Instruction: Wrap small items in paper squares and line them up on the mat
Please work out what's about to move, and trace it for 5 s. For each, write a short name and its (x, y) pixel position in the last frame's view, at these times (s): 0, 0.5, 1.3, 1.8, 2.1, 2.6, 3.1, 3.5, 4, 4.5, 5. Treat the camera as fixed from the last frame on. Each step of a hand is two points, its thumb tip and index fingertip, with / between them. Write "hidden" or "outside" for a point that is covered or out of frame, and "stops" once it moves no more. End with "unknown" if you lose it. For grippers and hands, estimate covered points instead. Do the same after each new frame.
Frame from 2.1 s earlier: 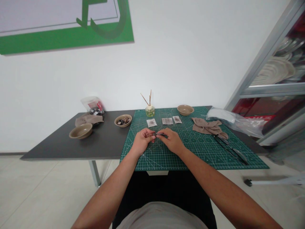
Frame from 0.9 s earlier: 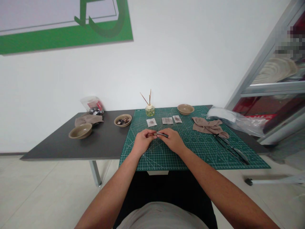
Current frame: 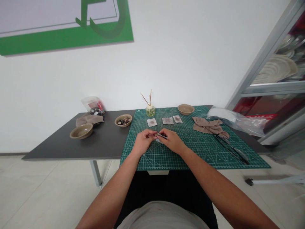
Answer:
small slim grey item: (162, 135) (161, 136) (162, 137) (162, 137) (162, 137) (163, 136) (164, 136) (166, 131) (161, 132) (165, 139) (165, 137)
left hand: (156, 137)/(157, 134) (157, 138)/(157, 134) (157, 139)/(157, 135) (157, 139)/(158, 135) (157, 140)/(157, 135) (157, 139)/(157, 134) (156, 137)/(156, 133) (156, 136)/(155, 131) (159, 141)/(160, 134) (162, 142)/(164, 138) (161, 141)/(164, 138)
right hand: (158, 137)/(159, 137) (158, 138)/(157, 138) (159, 139)/(159, 139) (159, 139)/(159, 139) (158, 139)/(159, 139) (160, 138)/(160, 138) (161, 136)/(159, 137) (163, 132)/(162, 128) (162, 135)/(160, 132) (165, 142)/(164, 143) (165, 140)/(163, 142)

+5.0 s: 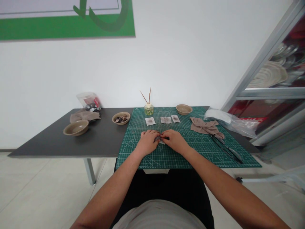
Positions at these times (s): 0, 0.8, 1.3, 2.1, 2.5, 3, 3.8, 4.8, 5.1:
small slim grey item: (163, 137) (162, 137) (163, 137) (163, 137) (163, 137) (163, 138) (163, 136) (162, 132) (165, 129)
left hand: (159, 140)/(162, 137) (157, 139)/(161, 137) (156, 139)/(160, 137) (156, 139)/(160, 137) (156, 139)/(160, 137) (156, 139)/(160, 137) (159, 141)/(160, 137) (154, 133)/(153, 132) (156, 134)/(154, 133)
right hand: (163, 140)/(161, 141) (160, 140)/(159, 141) (161, 139)/(161, 142) (162, 141)/(163, 142) (161, 140)/(161, 141) (161, 142)/(161, 143) (163, 139)/(162, 132) (163, 132)/(162, 131) (164, 130)/(163, 129)

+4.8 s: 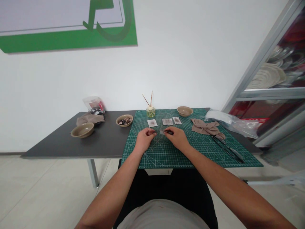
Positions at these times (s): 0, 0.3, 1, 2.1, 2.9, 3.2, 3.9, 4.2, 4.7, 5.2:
small slim grey item: (164, 132) (166, 130) (157, 132) (158, 132) stops
right hand: (165, 133)/(164, 132) (166, 131)/(165, 130) (160, 138)/(154, 131) (162, 136)/(157, 133) (160, 136)/(159, 135) (160, 136)/(159, 137) (161, 136)/(159, 135) (159, 137)/(158, 137) stops

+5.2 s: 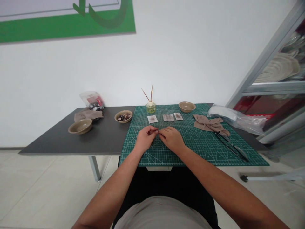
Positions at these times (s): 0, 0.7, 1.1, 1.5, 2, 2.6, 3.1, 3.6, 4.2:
small slim grey item: (158, 131) (165, 129) (165, 130) (165, 130) (165, 130) (165, 131) (161, 130) (160, 129) (157, 128)
right hand: (160, 134)/(158, 135) (161, 131)/(160, 130) (160, 132)/(160, 131) (160, 132)/(160, 132) (160, 133)/(159, 131) (160, 132)/(161, 132) (162, 132)/(158, 131) (163, 131)/(158, 128) (162, 135)/(155, 126)

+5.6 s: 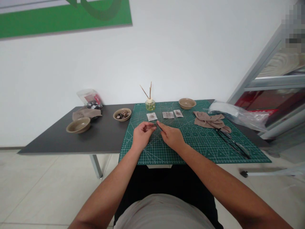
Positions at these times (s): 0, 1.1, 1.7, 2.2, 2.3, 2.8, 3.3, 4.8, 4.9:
left hand: (155, 128)/(153, 125) (156, 130)/(155, 131) (156, 131)/(154, 132) (156, 130)/(154, 130) (156, 130)/(154, 131) (156, 131)/(154, 130) (155, 128)/(152, 127) stops

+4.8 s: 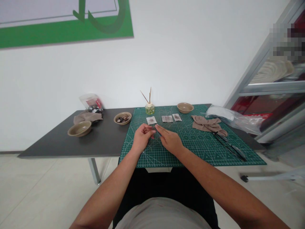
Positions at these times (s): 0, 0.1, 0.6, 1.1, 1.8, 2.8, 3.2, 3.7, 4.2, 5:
small white paper square: hidden hidden (158, 133) (155, 136) (153, 129) (157, 140) stops
small slim grey item: (154, 127) (154, 127) (155, 129) (158, 130) (159, 135) stops
left hand: (156, 131)/(152, 129) (156, 132)/(152, 129) (156, 132)/(153, 131) (155, 132)/(156, 130) (155, 138)/(158, 136) (159, 142)/(159, 138) stops
right hand: (162, 136)/(154, 126) (162, 135)/(154, 125) (161, 135)/(155, 128) (158, 132)/(157, 128) (160, 136)/(159, 135) (160, 138)/(158, 137) (161, 138)/(161, 140) stops

